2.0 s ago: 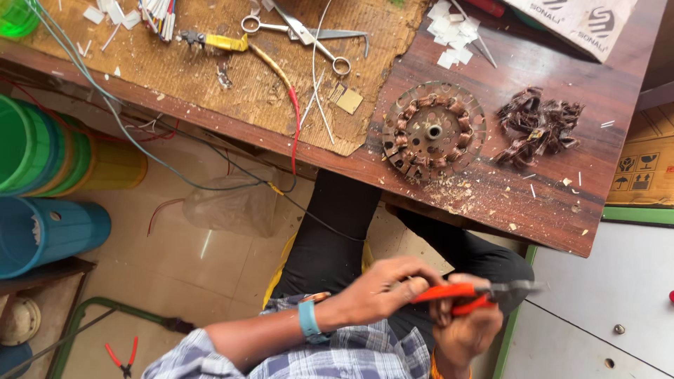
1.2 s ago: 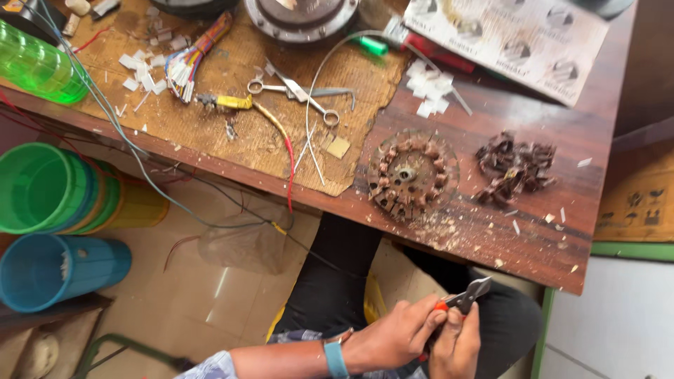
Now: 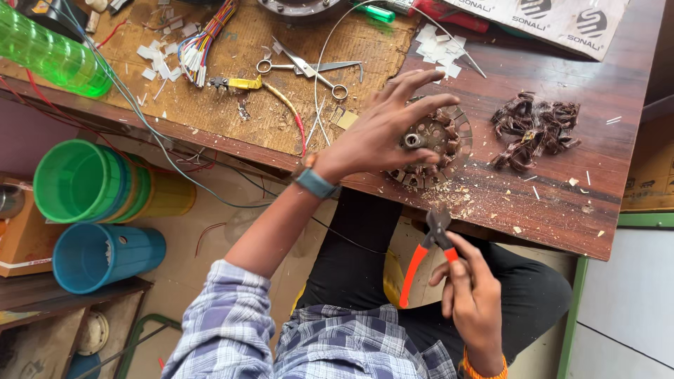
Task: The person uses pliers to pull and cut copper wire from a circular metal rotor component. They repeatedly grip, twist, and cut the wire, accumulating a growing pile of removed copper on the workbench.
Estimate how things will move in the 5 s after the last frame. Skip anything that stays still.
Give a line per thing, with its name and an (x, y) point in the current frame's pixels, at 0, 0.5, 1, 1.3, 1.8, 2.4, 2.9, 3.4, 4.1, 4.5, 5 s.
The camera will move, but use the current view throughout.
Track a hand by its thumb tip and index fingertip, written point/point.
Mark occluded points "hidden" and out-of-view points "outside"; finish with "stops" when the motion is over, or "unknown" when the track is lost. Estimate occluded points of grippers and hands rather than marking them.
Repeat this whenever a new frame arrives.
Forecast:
orange-handled cutting pliers: (431, 246) (429, 235) (427, 226) (420, 226) (418, 226) (411, 233) (412, 241) (445, 267) (468, 269) (435, 251) (432, 230)
circular metal rotor with copper windings: (424, 142) (425, 161) (429, 158) (427, 156) (433, 165) (441, 171) (446, 178) (450, 171) (436, 170) (436, 170) (447, 175)
left hand: (443, 171)/(460, 100) (467, 171)/(473, 135) (461, 167)/(474, 139) (466, 167)/(477, 136) (469, 186)/(489, 138) (469, 187)/(486, 161) (459, 191)/(500, 173) (480, 183)/(518, 164) (443, 273)/(458, 291) (410, 242)/(403, 209) (485, 201)/(497, 146)
right hand: (457, 263)/(449, 237) (446, 248)/(443, 223) (442, 239)/(443, 212) (439, 242)/(441, 217) (434, 242)/(437, 222) (405, 251)/(378, 245) (387, 258)/(388, 262) (434, 272)/(431, 267) (479, 280)/(476, 259) (459, 272)/(458, 256) (456, 255)/(447, 241)

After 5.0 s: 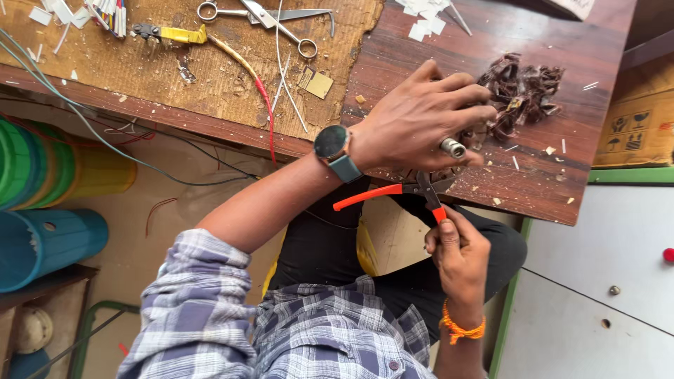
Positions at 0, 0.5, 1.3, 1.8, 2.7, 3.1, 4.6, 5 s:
orange-handled cutting pliers: (418, 197) (414, 205) (424, 188) (412, 189) (411, 176) (414, 174) (412, 186) (415, 189)
circular metal rotor with copper windings: (438, 139) (436, 143) (446, 128) (429, 107) (429, 107) (429, 107) (444, 115) (443, 121)
left hand: (481, 167)/(494, 105) (480, 160)/(494, 120) (490, 153)/(509, 81) (365, 233)/(354, 205) (371, 243)/(370, 236) (380, 233)/(357, 225) (497, 127)/(515, 85) (467, 123)/(509, 81)
right hand: (444, 222)/(434, 208) (436, 228)/(452, 206) (449, 210)/(440, 188) (432, 219)/(438, 190) (423, 199)/(417, 174) (400, 205)/(375, 184) (415, 218)/(433, 184) (423, 209)/(439, 183)

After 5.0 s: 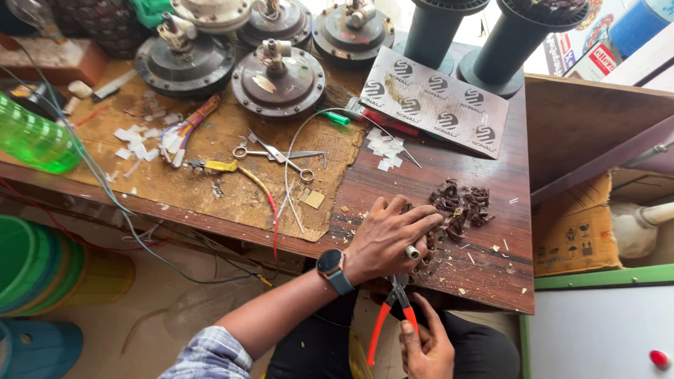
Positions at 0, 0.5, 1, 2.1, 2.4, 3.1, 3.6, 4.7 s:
orange-handled cutting pliers: (396, 304) (387, 302) (385, 307) (403, 348) (413, 371) (446, 306) (429, 316) (392, 354)
circular metal rotor with copper windings: (403, 242) (407, 253) (407, 251) (414, 260) (407, 250) (393, 241) stops
left hand: (419, 242)/(440, 214) (436, 260)/(445, 227) (443, 263)/(453, 235) (441, 266)/(459, 239) (436, 252)/(448, 209) (411, 328)/(414, 321) (407, 316)/(405, 346) (351, 337)/(345, 353)
right hand: (404, 322)/(416, 299) (390, 317)/(395, 311) (387, 321)/(357, 317) (395, 351)/(394, 345) outside/(408, 374) (467, 317)/(438, 308) (435, 324)/(420, 320) (425, 374)/(424, 348)

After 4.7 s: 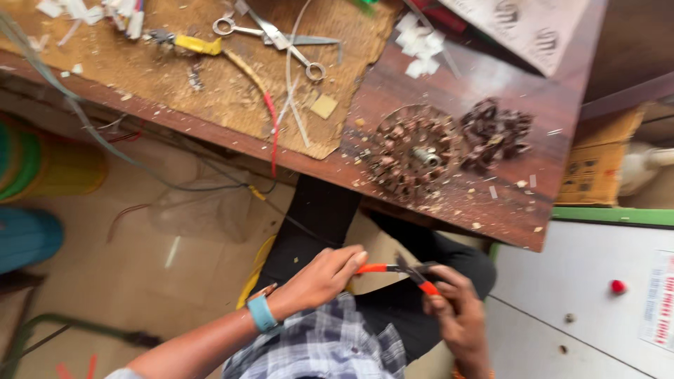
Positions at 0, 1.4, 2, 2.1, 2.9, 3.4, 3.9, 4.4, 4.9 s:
orange-handled cutting pliers: (404, 274) (414, 230) (417, 224) (417, 224) (419, 222) (415, 222) (417, 227) (420, 225) (406, 233)
circular metal rotor with copper windings: (414, 153) (431, 153) (437, 164) (437, 165) (436, 169) (453, 166) (453, 166) (453, 166) (439, 168)
left hand: (365, 256)/(355, 267) (467, 189)/(491, 126) (476, 181)/(484, 130) (475, 183)/(481, 131) (474, 185)/(485, 140) (482, 198)/(506, 133) (375, 265)/(360, 267) (421, 247)/(430, 192) (488, 192)/(478, 152)
right hand: (435, 295)/(438, 270) (433, 248)/(432, 227) (438, 239)/(441, 225) (438, 234)/(440, 222) (435, 242)/(440, 214) (426, 251)/(426, 218) (417, 252)/(420, 233) (415, 241)/(389, 236) (391, 249)/(376, 248)

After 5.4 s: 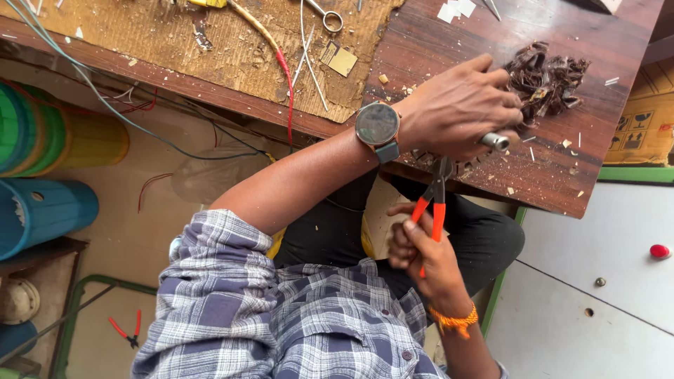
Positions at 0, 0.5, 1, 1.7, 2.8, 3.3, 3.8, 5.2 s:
orange-handled cutting pliers: (432, 202) (442, 245) (475, 232) (460, 197) (437, 195) (440, 202) (444, 197) (437, 211)
left hand: (510, 138)/(491, 123) (496, 167)/(561, 111) (442, 248)/(459, 241) (489, 128)/(481, 41) (518, 146)/(536, 97) (508, 152)/(523, 115) (422, 202)/(395, 185) (510, 148)/(503, 91)
right hand: (405, 219)/(394, 213) (431, 248)/(423, 240) (487, 243)/(480, 221) (489, 224)/(481, 206) (465, 213)/(462, 197) (459, 215)/(464, 187) (455, 239)/(470, 209) (422, 240)/(407, 237)

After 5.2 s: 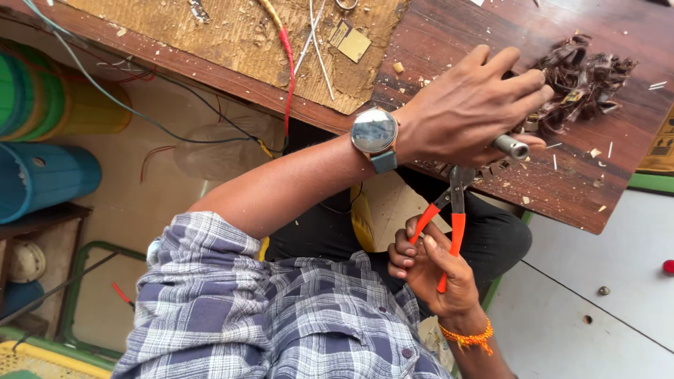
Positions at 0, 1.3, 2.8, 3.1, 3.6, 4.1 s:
orange-handled cutting pliers: (448, 211) (433, 201) (388, 244) (464, 236) (545, 210) (521, 185)
circular metal rotor with copper windings: (474, 128) (471, 135) (480, 127) (466, 94) (462, 73) (462, 73)
left hand: (535, 148)/(534, 84) (527, 155)/(546, 94) (533, 170)/(542, 119) (516, 123)/(544, 70) (483, 213)/(480, 197) (491, 194)/(469, 227)
right hand: (430, 240)/(412, 235) (452, 220)/(457, 201) (397, 252)/(388, 237) (455, 247)/(450, 234) (577, 244)/(524, 204) (529, 201)/(532, 176)

